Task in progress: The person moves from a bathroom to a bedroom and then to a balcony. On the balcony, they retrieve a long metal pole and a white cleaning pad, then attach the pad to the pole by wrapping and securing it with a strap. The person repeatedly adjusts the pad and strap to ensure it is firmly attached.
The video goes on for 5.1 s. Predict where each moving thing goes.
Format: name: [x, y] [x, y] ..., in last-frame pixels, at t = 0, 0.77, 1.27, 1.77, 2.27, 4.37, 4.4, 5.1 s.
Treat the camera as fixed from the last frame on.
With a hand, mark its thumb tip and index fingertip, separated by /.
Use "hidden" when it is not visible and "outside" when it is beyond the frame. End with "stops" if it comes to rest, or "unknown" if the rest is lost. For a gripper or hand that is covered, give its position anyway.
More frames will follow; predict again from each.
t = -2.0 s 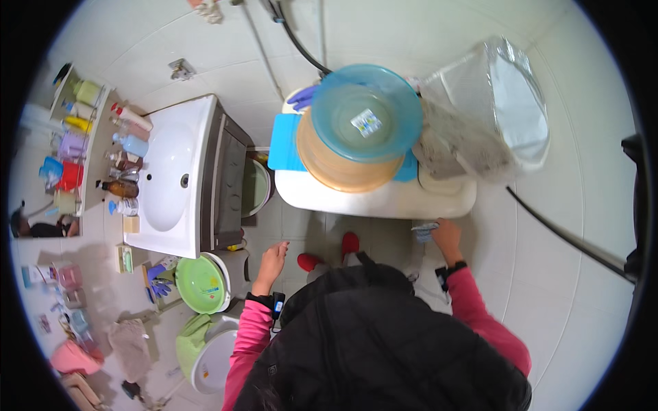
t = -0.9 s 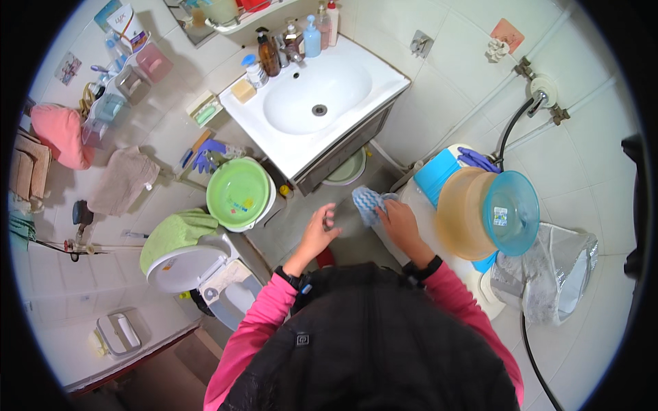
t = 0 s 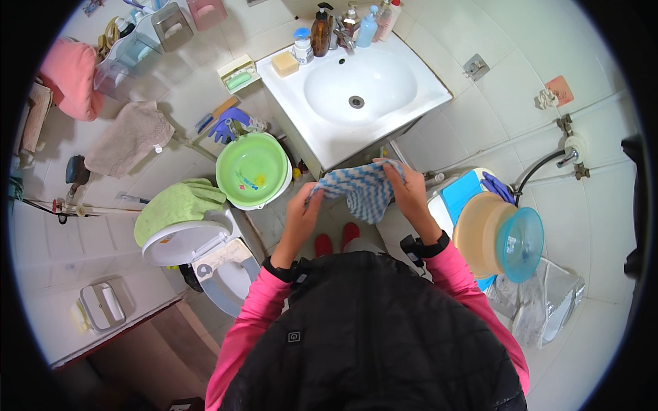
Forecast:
blue and white zigzag cloth: [362, 188] [365, 128] [337, 104] [343, 94] [354, 82] [355, 87] [356, 89] hidden
left hand: [321, 189]/[322, 186] [359, 146]/[357, 128] [331, 98]/[329, 97] [343, 84]/[337, 84] [350, 76]/[351, 81] [348, 82]/[359, 83] [348, 82]/[358, 84] [358, 86]/[368, 89]
right hand: [384, 163]/[378, 162] [377, 109]/[365, 108] [366, 77]/[362, 77] [342, 29]/[338, 34] [357, 70]/[357, 68] [351, 73]/[351, 66] [351, 74]/[350, 69] [360, 80]/[352, 77]

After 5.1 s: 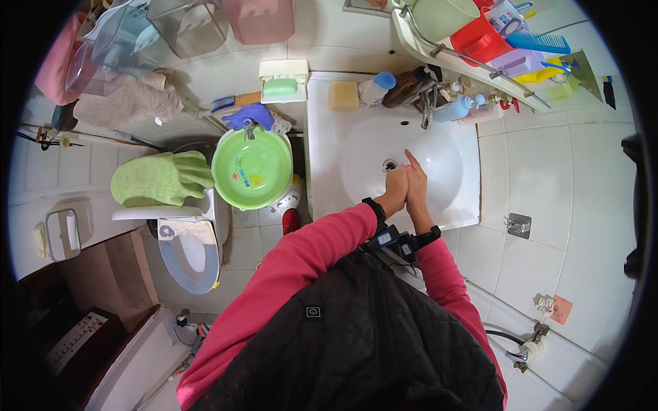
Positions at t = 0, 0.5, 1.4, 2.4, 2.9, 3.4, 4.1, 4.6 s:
blue and white zigzag cloth: hidden hidden hidden [372, 165] [346, 188] [359, 199] [344, 205] [356, 202]
left hand: [404, 165]/[410, 173] [403, 163]/[412, 172] [394, 160]/[401, 168] [357, 152]/[365, 147] [352, 177]/[360, 173] [331, 192]/[341, 186] [336, 184]/[344, 192] [345, 192]/[341, 201]
right hand: [409, 166]/[404, 154] [410, 165]/[399, 155] [402, 163]/[391, 154] [394, 159]/[390, 158] [354, 185]/[353, 160] [378, 213]/[380, 213] [357, 190]/[352, 200] [372, 195]/[368, 193]

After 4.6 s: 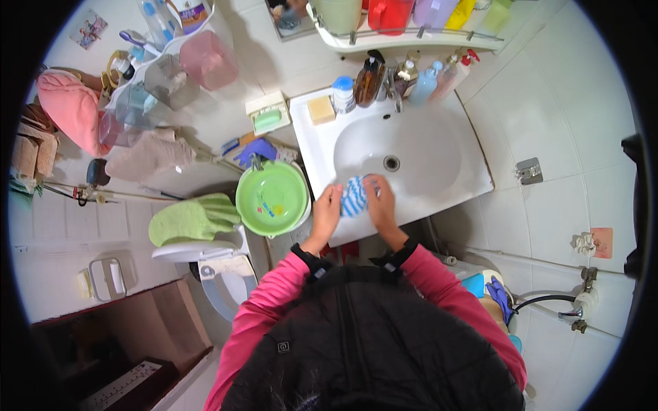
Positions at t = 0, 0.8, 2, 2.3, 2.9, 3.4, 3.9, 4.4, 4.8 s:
blue and white zigzag cloth: [355, 196] [345, 214] hidden hidden hidden hidden hidden hidden hidden
left hand: [342, 190]/[343, 199] [276, 254]/[272, 250] outside outside outside outside [168, 394]/[169, 392] [140, 370]/[142, 369] [141, 361]/[142, 360]
right hand: [366, 185]/[364, 185] [365, 205]/[366, 205] [229, 349]/[224, 346] [180, 394]/[175, 393] unknown

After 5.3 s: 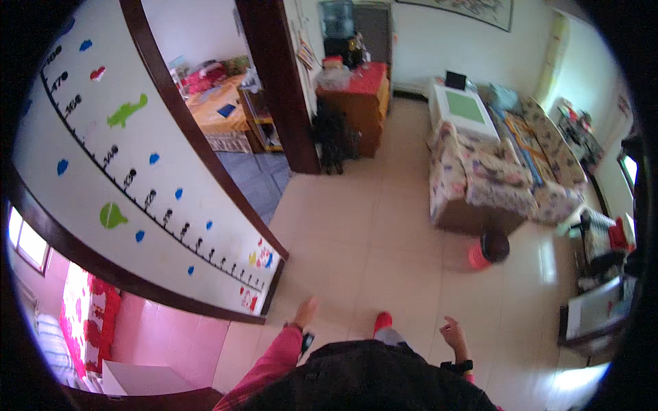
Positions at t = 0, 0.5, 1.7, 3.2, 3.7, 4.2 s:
left hand: [318, 311]/[318, 305] [300, 302]/[301, 306] [241, 198]/[242, 202] unknown
right hand: [440, 330]/[444, 318] [376, 189]/[373, 184] [244, 121]/[242, 122] unknown

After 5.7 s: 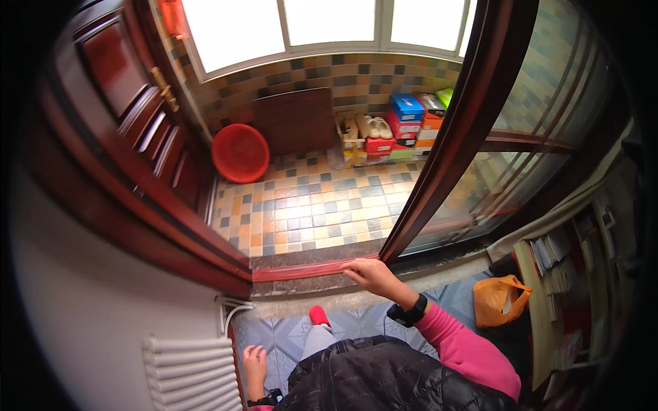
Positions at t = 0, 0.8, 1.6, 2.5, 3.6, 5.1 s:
left hand: [264, 353]/[261, 347] [311, 133]/[315, 129] [383, 87]/[384, 90] [445, 89]/[447, 90] [468, 93]/[469, 95] [465, 90]/[466, 93]
right hand: [347, 273]/[344, 266] [380, 129]/[386, 122] [445, 116]/[453, 116] [500, 114]/[505, 115] [507, 122]/[512, 126] [504, 114]/[510, 118]

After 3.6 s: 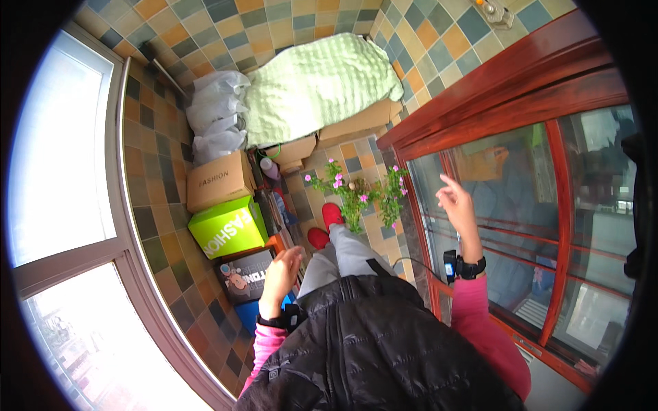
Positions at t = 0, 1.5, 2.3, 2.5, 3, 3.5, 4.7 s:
long metal pole with black ends: [168, 74] [168, 74] [168, 74] [168, 74] [168, 74] [166, 71] [154, 90]
left hand: [301, 256]/[300, 247] [286, 260]/[285, 250] [259, 198]/[258, 191] [249, 180]/[249, 176] [216, 190]/[217, 188] [221, 221]/[222, 220] [223, 263]/[219, 258]
right hand: [439, 193]/[440, 175] [417, 189]/[418, 167] [270, 95]/[269, 102] [252, 86]/[251, 89] [185, 31]/[183, 33] [149, 69]/[160, 62] unknown

